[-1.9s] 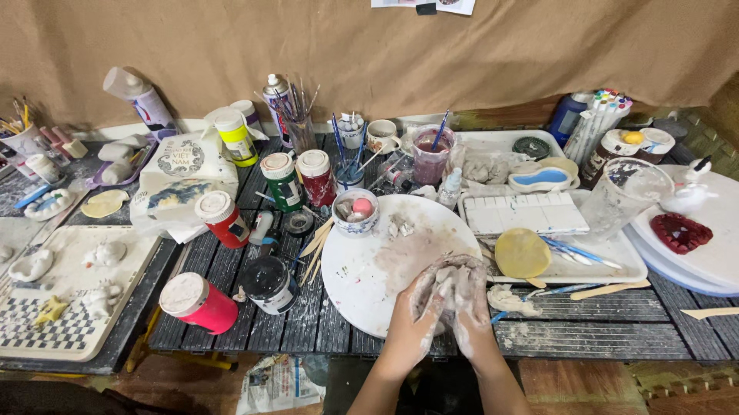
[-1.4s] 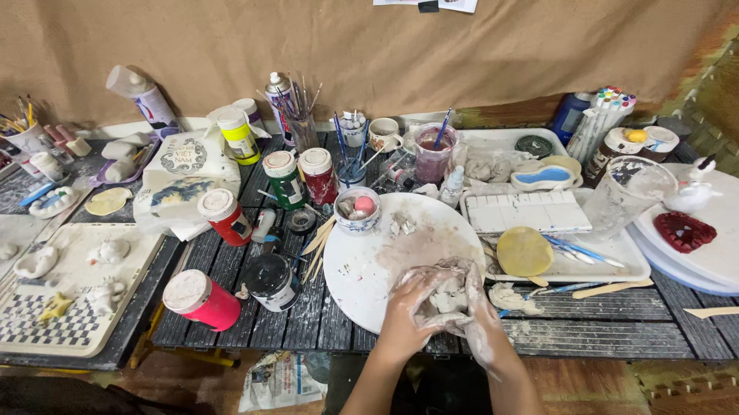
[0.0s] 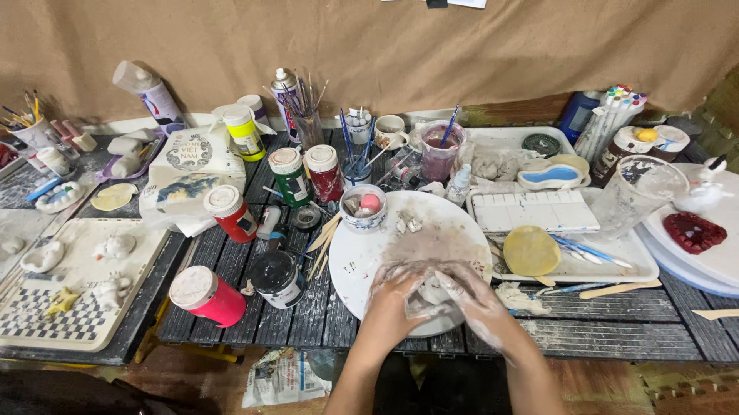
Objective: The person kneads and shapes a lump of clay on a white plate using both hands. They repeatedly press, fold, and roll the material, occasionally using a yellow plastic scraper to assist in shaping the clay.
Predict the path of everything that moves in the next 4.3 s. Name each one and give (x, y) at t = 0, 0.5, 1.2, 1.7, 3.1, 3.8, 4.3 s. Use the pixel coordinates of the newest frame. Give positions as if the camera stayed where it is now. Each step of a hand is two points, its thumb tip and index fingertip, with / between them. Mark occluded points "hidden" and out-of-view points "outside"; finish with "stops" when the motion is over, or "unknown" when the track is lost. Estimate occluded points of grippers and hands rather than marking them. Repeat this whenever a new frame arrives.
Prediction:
large lump of grey clay: (430, 294) (417, 283) (415, 278) (413, 276) (412, 274) (414, 283) (412, 283)
left hand: (443, 313)/(433, 266) (428, 303)/(413, 261) (422, 298)/(411, 261) (419, 299)/(408, 251) (411, 294)/(403, 256) (410, 305)/(406, 265) (418, 308)/(408, 263)
right hand: (449, 294)/(443, 263) (435, 296)/(428, 268) (482, 289)/(491, 232) (440, 316)/(455, 273) (432, 312)/(430, 257) (441, 300)/(439, 260) (422, 319)/(416, 274)

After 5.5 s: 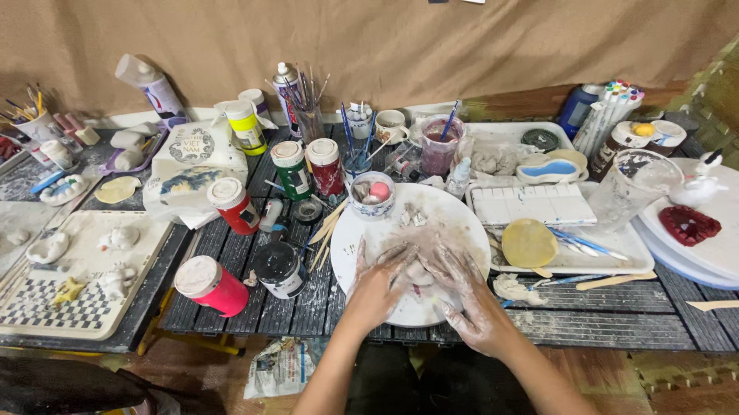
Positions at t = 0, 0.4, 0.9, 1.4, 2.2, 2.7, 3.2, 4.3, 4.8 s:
left hand: (412, 282)/(412, 251) (406, 282)/(411, 249) (402, 285)/(407, 255) (411, 279)/(413, 252) (407, 280)/(411, 255) (405, 281)/(406, 255) (412, 276)/(415, 256) (420, 297)/(417, 252) (412, 290)/(415, 264)
right hand: (439, 307)/(435, 264) (430, 315)/(428, 270) (431, 311)/(435, 253) (435, 309)/(439, 260) (432, 303)/(439, 261) (430, 307)/(453, 253) (421, 293)/(435, 258) (433, 312)/(450, 258) (434, 316)/(452, 265)

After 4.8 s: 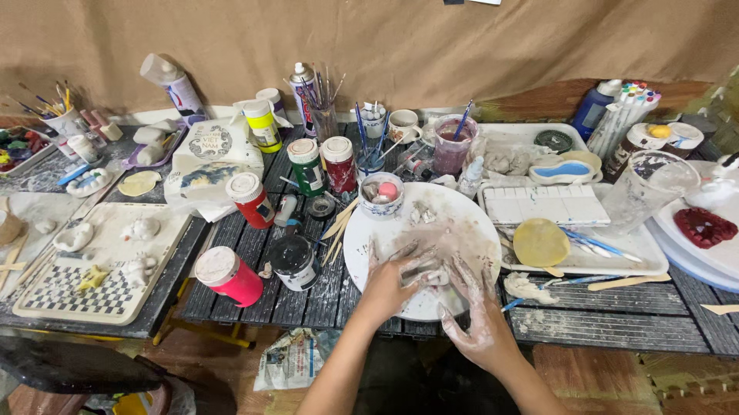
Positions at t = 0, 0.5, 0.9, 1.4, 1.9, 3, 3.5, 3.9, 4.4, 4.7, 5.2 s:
large lump of grey clay: (434, 277) (431, 272) (430, 274) (428, 273) (420, 275) (416, 283) (414, 285) (416, 283) (412, 278) stops
left hand: (419, 286)/(422, 261) (425, 285)/(430, 254) (425, 285)/(430, 253) (429, 284)/(432, 252) (424, 288)/(407, 233) (416, 295)/(419, 262) (421, 296)/(410, 252) stops
right hand: (441, 311)/(460, 261) (444, 314)/(456, 264) (443, 314)/(453, 262) (438, 317)/(454, 263) (439, 317)/(430, 260) (433, 323)/(423, 266) (435, 324)/(424, 263) (431, 323)/(420, 261) (438, 325)/(422, 266) (440, 316)/(424, 258) (441, 315)/(427, 262)

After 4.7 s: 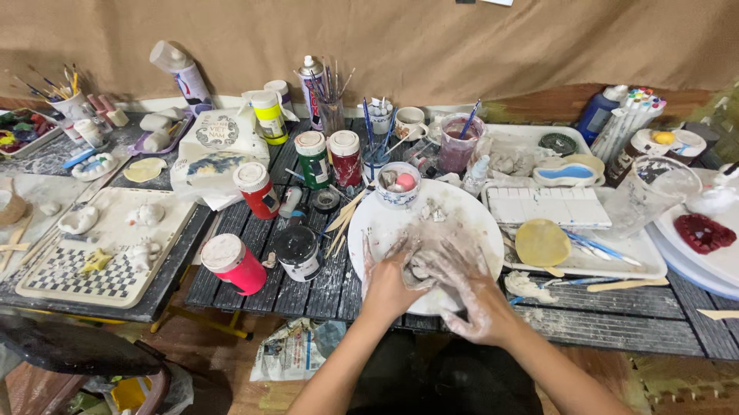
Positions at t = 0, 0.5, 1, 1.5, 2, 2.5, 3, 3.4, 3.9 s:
large lump of grey clay: (420, 266) (420, 269) (423, 265) (422, 264) (419, 263) (420, 262) (403, 255) stops
blue and white ceramic bowl: (398, 186) (398, 186) (398, 186) (398, 186) (398, 186) (394, 194) (418, 190) (428, 188) (427, 192)
left hand: (432, 284)/(417, 242) (432, 286)/(419, 244) (433, 286)/(419, 244) (433, 286)/(403, 228) (432, 288)/(394, 226) (414, 265)/(360, 216) (430, 218)/(386, 165) (437, 216)/(410, 174) (440, 220)/(419, 169)
right hand: (446, 309)/(434, 251) (448, 308)/(436, 255) (448, 306)/(437, 258) (460, 249)/(468, 202) (399, 213)/(403, 155) (406, 203)/(423, 167) (424, 202)/(411, 180) (427, 189)/(418, 179) (468, 196)/(474, 184)

